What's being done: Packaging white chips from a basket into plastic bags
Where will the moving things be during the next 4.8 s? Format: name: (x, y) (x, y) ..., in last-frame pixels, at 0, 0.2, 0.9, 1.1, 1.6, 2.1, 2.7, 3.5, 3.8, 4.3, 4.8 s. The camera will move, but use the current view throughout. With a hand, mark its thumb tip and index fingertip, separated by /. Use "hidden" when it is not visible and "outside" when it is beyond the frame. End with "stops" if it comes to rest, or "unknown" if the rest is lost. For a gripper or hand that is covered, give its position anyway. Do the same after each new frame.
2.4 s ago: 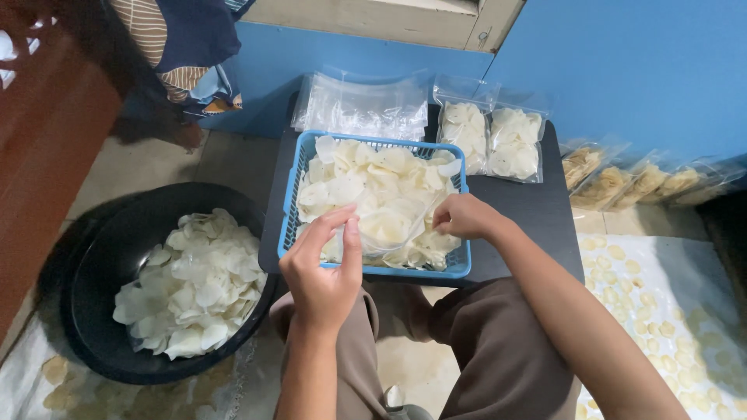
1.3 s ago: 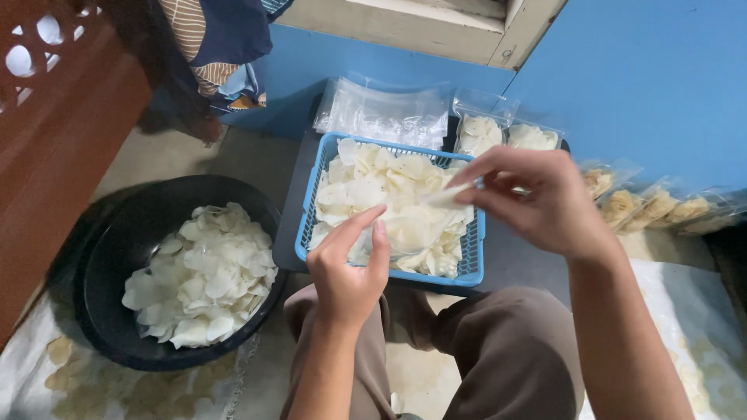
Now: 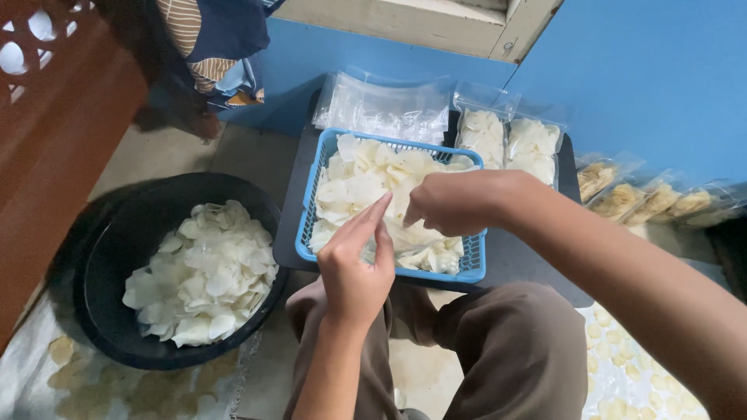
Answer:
clear plastic zip bag: (409, 233) (410, 234) (421, 224) (422, 220) (421, 223) (418, 222) (417, 226) (413, 240) (415, 240) (416, 226) (432, 219)
left hand: (380, 223)/(394, 194) (384, 223)/(399, 194) (380, 215)/(403, 204) (381, 211)/(402, 210) (382, 210)/(404, 205) (381, 212)/(398, 203) (377, 214)/(394, 203) (381, 225)/(403, 201) (382, 224)/(406, 202) (377, 218)/(393, 200) (396, 216)/(406, 200)
right hand: (427, 221)/(428, 228) (427, 222)/(429, 229) (435, 220)/(442, 227) (452, 206)/(449, 205) (444, 237)/(444, 237) (433, 262)/(438, 247) (494, 185)/(493, 176) (414, 217)/(424, 223) (418, 234)/(421, 235) (478, 148)/(466, 141) (486, 159)/(476, 169)

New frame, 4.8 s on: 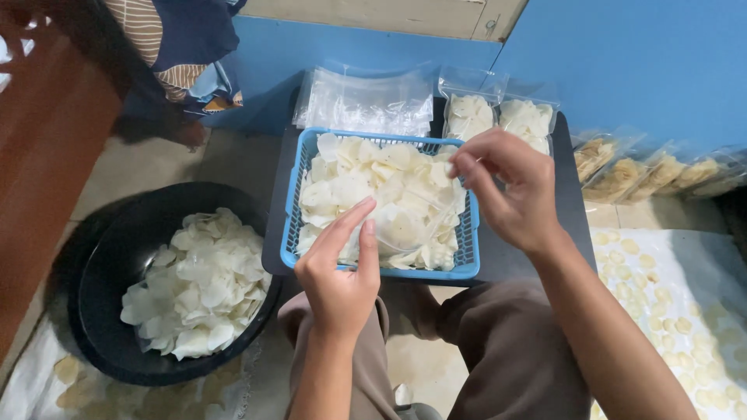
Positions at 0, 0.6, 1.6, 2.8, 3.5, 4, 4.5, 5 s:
clear plastic zip bag: (405, 222) (398, 230) (399, 223) (382, 218) (392, 230) (382, 244) (383, 233) (380, 240)
small stack of white chips: hidden hidden hidden (408, 246) (405, 208) hidden hidden hidden
left hand: (368, 221)/(376, 204) (373, 223)/(381, 204) (367, 218)/(368, 208) (350, 213)/(349, 204) (355, 227)/(363, 209) (347, 234)/(363, 208) (353, 229)/(355, 199) (349, 228)/(355, 203)
right hand: (460, 153)/(450, 164) (379, 258)/(418, 246) (440, 256)/(444, 247) (415, 243)/(414, 245) (442, 195)/(429, 204) (380, 215)/(395, 220) (390, 213)/(395, 215) (380, 223)/(375, 228)

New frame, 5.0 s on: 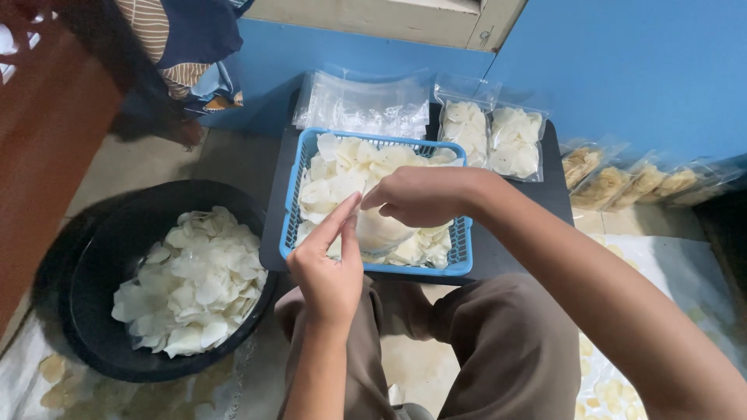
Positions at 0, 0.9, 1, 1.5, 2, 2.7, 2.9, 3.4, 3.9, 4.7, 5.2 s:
clear plastic zip bag: (383, 230) (384, 233) (385, 229) (390, 233) (388, 230) (441, 191) (470, 164) (460, 176) (473, 179) (480, 190) (476, 200)
left hand: (352, 218)/(360, 193) (352, 215)/(362, 198) (354, 215)/(364, 197) (362, 215)/(372, 200) (361, 212)/(370, 199) (407, 128)/(410, 102) (482, 200)/(437, 121) (480, 205)/(454, 153) (484, 221)/(464, 157) (499, 211)/(487, 172) (474, 227)/(455, 181)
right hand: (382, 214)/(376, 220) (380, 220)/(373, 224) (393, 214)/(382, 213) (390, 218)/(383, 217) (382, 219)/(376, 219) (444, 237)/(441, 148) (458, 198)/(488, 127) (485, 192)/(481, 134) (529, 211)/(483, 129) (516, 170)/(502, 151) (539, 147)/(626, 72)

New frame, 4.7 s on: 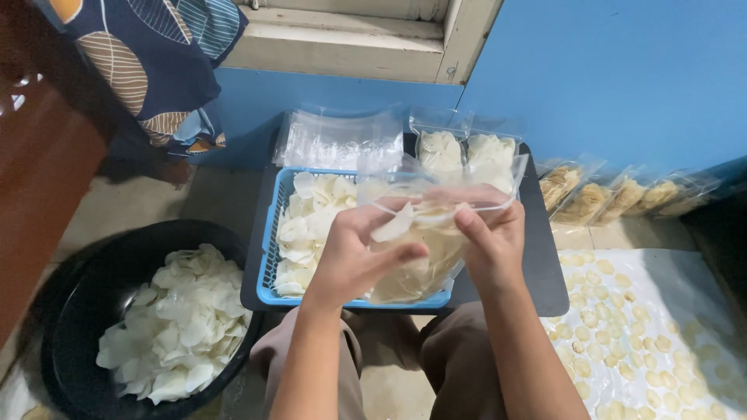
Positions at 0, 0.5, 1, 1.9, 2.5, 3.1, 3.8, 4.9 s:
clear plastic zip bag: (426, 233) (427, 240) (432, 252) (424, 252) (419, 257) (418, 256) (400, 241) (363, 243)
left hand: (437, 257)/(431, 216) (425, 269)/(409, 221) (428, 291)/(425, 231) (410, 289)/(405, 227) (411, 293)/(412, 236) (415, 294)/(410, 226) (405, 274)/(398, 222) (361, 238)/(363, 208)
right hand: (460, 211)/(450, 191) (468, 195)/(545, 119) (480, 288)/(423, 247) (473, 293)/(450, 245) (456, 295)/(420, 268) (445, 306)/(423, 292) (425, 272)/(411, 248) (395, 224)/(393, 222)

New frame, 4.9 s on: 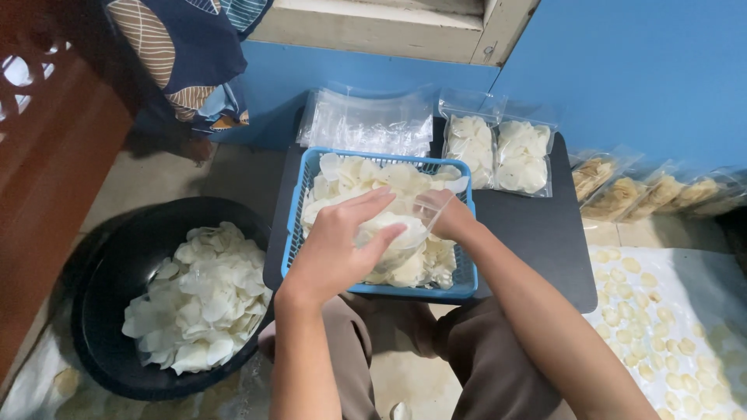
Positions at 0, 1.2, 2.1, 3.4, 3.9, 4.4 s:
clear plastic zip bag: (399, 233) (415, 240) (430, 246) (417, 236) (415, 234) (408, 241)
white chip: hidden hidden hidden hidden (458, 164) (400, 223)
left hand: (399, 228)/(401, 197) (398, 224)/(426, 229) (410, 223)/(450, 205) (383, 212)/(415, 196) stops
right hand: (420, 215)/(417, 212) (429, 224)/(428, 230) (440, 233)/(435, 252) (431, 226)/(443, 228) (471, 158)/(472, 154) (422, 226)/(407, 221)

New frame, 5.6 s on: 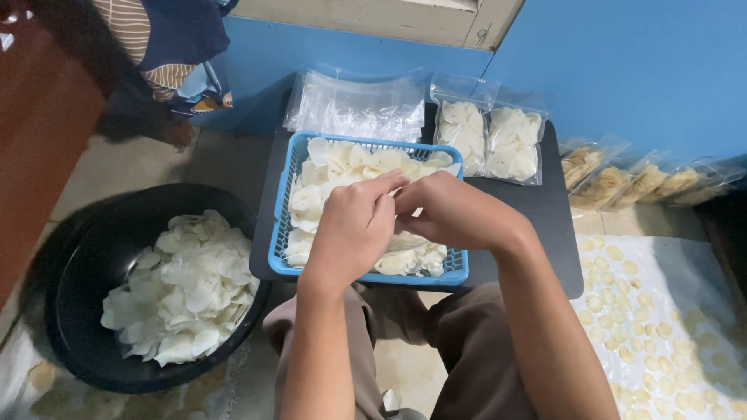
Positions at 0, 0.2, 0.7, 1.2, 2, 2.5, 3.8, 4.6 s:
clear plastic zip bag: (403, 231) (402, 233) (404, 234) (403, 237) (409, 216) (414, 216) (417, 230) (422, 233)
left hand: (378, 198)/(408, 189) (382, 198)/(412, 183) (383, 198)/(414, 181) (381, 197)/(410, 182) (371, 194)/(400, 174) (375, 192)/(403, 172) (396, 206)/(419, 187) (398, 204)/(424, 199)
right hand: (405, 223)/(383, 225) (403, 224)/(387, 229) (406, 223)/(397, 233) (399, 219)/(403, 233) (433, 211)/(436, 207) (452, 211)/(451, 205) (438, 192)/(442, 206) (424, 209)/(431, 216)

